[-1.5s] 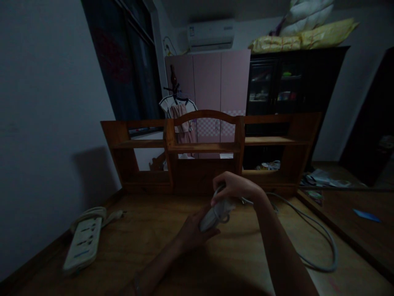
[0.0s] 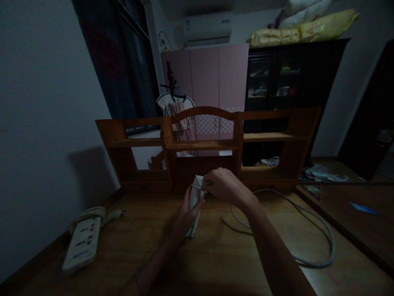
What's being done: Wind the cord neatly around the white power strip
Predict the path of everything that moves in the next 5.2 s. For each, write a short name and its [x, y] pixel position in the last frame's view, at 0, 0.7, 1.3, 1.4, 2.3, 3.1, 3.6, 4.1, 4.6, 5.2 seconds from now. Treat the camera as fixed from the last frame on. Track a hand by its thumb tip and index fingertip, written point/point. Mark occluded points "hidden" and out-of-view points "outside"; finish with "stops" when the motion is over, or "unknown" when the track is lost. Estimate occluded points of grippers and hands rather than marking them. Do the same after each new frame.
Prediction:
white power strip with cord: [195, 206] [213, 214] [206, 207] [199, 206] [187, 203] [213, 224] [217, 218] [217, 220] [201, 210] [193, 209]
left hand: [202, 200]/[192, 185] [215, 226]/[212, 208] [210, 217]/[203, 200] [204, 207]/[194, 195] [191, 194]/[188, 191] [220, 229]/[220, 225] [218, 229]/[217, 213] [215, 234]/[213, 216] [204, 206]/[196, 192] [192, 197]/[198, 203]
right hand: [204, 188]/[205, 188] [206, 202]/[207, 197] [206, 193]/[205, 196] [204, 189]/[206, 196] [199, 186]/[203, 185] [204, 211]/[207, 204] [206, 207]/[212, 198] [209, 202]/[210, 198] [208, 194]/[208, 197] [210, 195]/[208, 197]

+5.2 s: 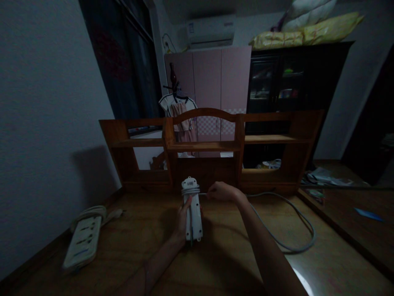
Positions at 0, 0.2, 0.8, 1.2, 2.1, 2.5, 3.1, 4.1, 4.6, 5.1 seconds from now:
white power strip with cord: [193, 210] [190, 209] [195, 212] [198, 215] [209, 223] [221, 224] [219, 226] [186, 205] [188, 207] [198, 226]
left hand: [192, 198]/[198, 204] [190, 197]/[196, 203] [199, 201]/[200, 203] [203, 208]/[199, 203] [216, 220]/[214, 212] [224, 237]/[222, 214] [219, 240]/[215, 215] [190, 198]/[192, 202] [192, 198]/[195, 204] [208, 215]/[207, 211]
right hand: [210, 196]/[208, 199] [212, 195]/[211, 195] [205, 197]/[205, 197] [204, 201]/[203, 200] [203, 212]/[211, 202] [219, 218]/[217, 207] [209, 214]/[209, 205] [206, 189]/[207, 192] [212, 189]/[214, 190] [196, 204]/[194, 208]

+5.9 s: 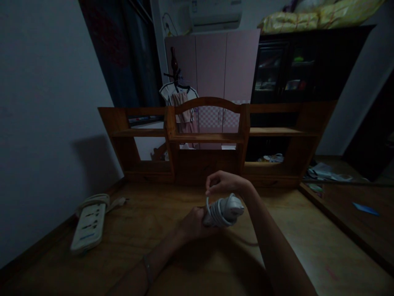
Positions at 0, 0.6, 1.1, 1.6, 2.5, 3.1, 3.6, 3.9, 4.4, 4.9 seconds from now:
white power strip with cord: [220, 213] [204, 201] [192, 197] [192, 198] [204, 215] [218, 215] [221, 212] [224, 213] [226, 217] [208, 205]
left hand: [219, 229]/[216, 218] [210, 201]/[204, 191] [195, 190]/[198, 194] [196, 189]/[199, 194] [214, 208]/[209, 200] [225, 225]/[221, 207] [221, 226]/[223, 212] [226, 231]/[225, 217] [226, 236]/[225, 213] [217, 210]/[213, 205]
right hand: [209, 196]/[209, 193] [211, 186]/[211, 190] [209, 188]/[208, 190] [212, 187]/[211, 187] [193, 196]/[201, 196] [199, 198]/[205, 193] [212, 197]/[216, 195] [215, 193]/[215, 193] [211, 192]/[212, 189] [220, 187]/[219, 191]

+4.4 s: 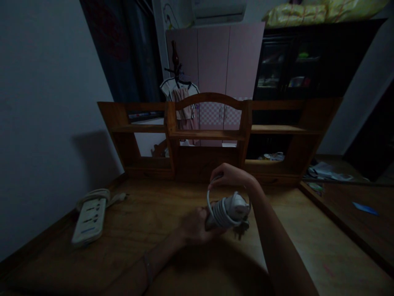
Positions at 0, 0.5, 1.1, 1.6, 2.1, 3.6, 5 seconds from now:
white power strip with cord: [225, 213] [208, 201] [196, 197] [191, 193] [189, 192] [206, 218] [199, 198]
left hand: [225, 232]/[225, 209] [216, 207]/[212, 202] [203, 192]/[204, 196] [196, 187]/[199, 190] [195, 186]/[196, 188] [218, 213]/[215, 211] [204, 194]/[207, 197]
right hand: [211, 188]/[212, 186] [220, 184]/[218, 188] [216, 187]/[212, 188] [215, 184]/[213, 184] [215, 183]/[214, 182] [209, 196]/[209, 193] [206, 192]/[208, 195]

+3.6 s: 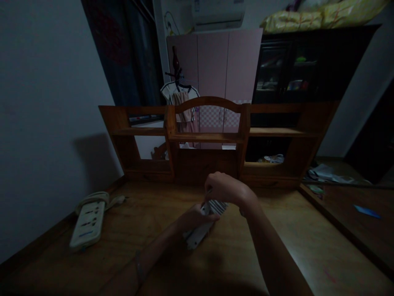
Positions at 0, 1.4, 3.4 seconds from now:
white power strip with cord: [205, 221] [198, 201] [194, 196]
left hand: [217, 216]/[214, 215] [203, 197]/[206, 200] [198, 193]/[201, 197]

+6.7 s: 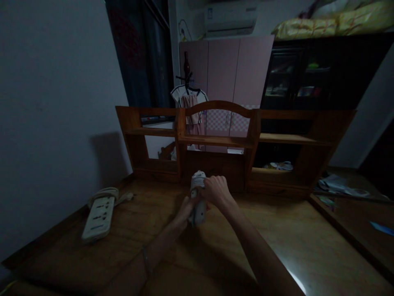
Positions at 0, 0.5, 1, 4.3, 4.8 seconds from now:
white power strip with cord: [198, 198] [197, 191] [193, 191] [194, 192] [189, 192]
left hand: [204, 193]/[205, 200] [205, 190]/[203, 191] unknown
right hand: [201, 185]/[208, 187] [206, 176]/[210, 182] [202, 192]/[201, 183] [206, 187]/[202, 180] [199, 187]/[200, 183]

